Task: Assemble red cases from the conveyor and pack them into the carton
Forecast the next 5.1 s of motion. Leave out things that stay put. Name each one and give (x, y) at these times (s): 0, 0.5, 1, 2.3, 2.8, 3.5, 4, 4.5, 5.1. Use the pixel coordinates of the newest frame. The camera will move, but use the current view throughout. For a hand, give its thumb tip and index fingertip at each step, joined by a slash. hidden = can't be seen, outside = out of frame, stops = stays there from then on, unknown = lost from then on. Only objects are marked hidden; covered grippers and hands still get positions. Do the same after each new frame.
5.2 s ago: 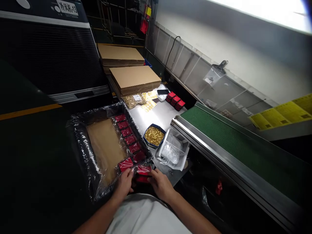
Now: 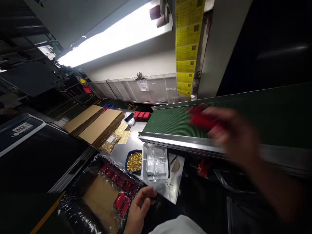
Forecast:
red and black case: hidden (127, 217) outside outside (104, 230) outside outside outside outside
wooden-handled brush: (175, 165) (175, 165) hidden outside (155, 196) (177, 169) (169, 173) stops
left hand: (146, 198)/(152, 192) (113, 212)/(132, 202) (100, 230)/(122, 214) (90, 217)/(109, 204) (91, 212)/(112, 200) (88, 226)/(113, 210) outside/(112, 210) outside/(114, 215) outside/(108, 232)

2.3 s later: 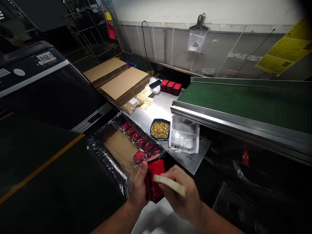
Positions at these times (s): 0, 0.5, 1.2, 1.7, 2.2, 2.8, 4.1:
red and black case: (156, 179) (157, 177) (159, 190) (163, 189) (175, 189) (176, 206) (183, 207)
wooden-handled brush: (169, 184) (200, 165) (201, 149) stops
left hand: (145, 163)/(155, 157) (142, 159)/(159, 155) (142, 169)/(162, 164) (149, 182)/(162, 164) (189, 226)/(179, 170) outside/(182, 183) (188, 228)/(182, 191)
right hand: (165, 186)/(163, 182) (193, 162)/(195, 160) (199, 150)/(201, 151) (202, 157)/(201, 157) (186, 217)/(181, 171) (184, 211)/(177, 182) (188, 176)/(176, 177)

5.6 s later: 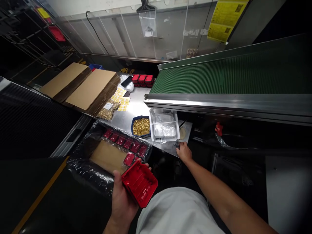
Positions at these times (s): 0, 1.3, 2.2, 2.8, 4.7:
red and black case: (140, 183) (143, 195) (149, 203) (156, 191) (155, 178)
small metal clippers: (177, 145) (136, 182) (140, 180) (164, 161) (170, 154)
left hand: (115, 172)/(136, 162) (123, 173)/(142, 167) (132, 172)/(150, 170) (130, 173)/(140, 166) (146, 189)/(137, 172)
right hand: (177, 149)/(178, 145) (139, 185)/(134, 188) (145, 181)/(138, 180) (165, 159)/(160, 169) (171, 150)/(166, 158)

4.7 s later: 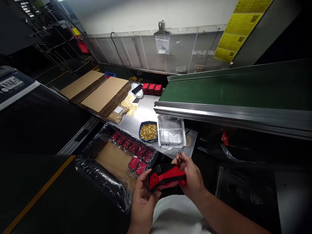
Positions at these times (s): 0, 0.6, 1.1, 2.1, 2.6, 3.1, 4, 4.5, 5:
red and black case: (166, 177) (169, 180) (170, 207) (151, 208) (141, 201) (132, 195) (149, 190) (153, 189) (153, 190)
small metal clippers: (180, 157) (183, 158) (173, 166) (184, 155) hidden hidden hidden hidden hidden
clear plastic bag: hidden hidden hidden (174, 153) (172, 153) (169, 153) (163, 164) (171, 168) (161, 166)
left hand: (158, 187)/(149, 171) (154, 187)/(155, 173) (162, 180)/(166, 183) (140, 208)/(150, 186) unknown
right hand: (182, 153)/(176, 160) (186, 154)/(179, 166) (176, 162)/(172, 173) (180, 155)/(182, 153) (172, 159)/(168, 156) (164, 154)/(165, 158) (167, 170)/(168, 160) (173, 155)/(182, 159) (159, 164)/(163, 164)

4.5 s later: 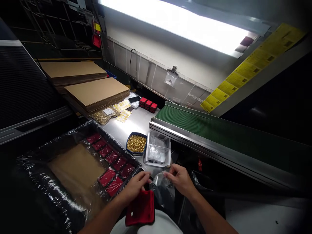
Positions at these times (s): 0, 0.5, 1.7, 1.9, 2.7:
red and black case: (140, 208) (142, 209) (141, 217) (136, 217) (128, 228)
clear plastic bag: (161, 185) (151, 181) (145, 192) (141, 193) (132, 216)
left hand: (149, 175)/(150, 177) (151, 181)/(146, 185) (142, 191)/(139, 203) (133, 192)/(136, 201) (121, 211)/(119, 219)
right hand: (167, 171)/(173, 176) (152, 179)/(152, 180) (146, 189)/(143, 190) (153, 193)/(152, 193) (139, 231)/outside

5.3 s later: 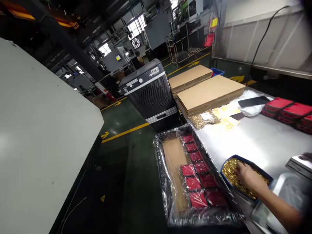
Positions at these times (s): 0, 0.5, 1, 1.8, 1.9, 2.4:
small brass inserts: (238, 168) hidden hidden outside outside hidden

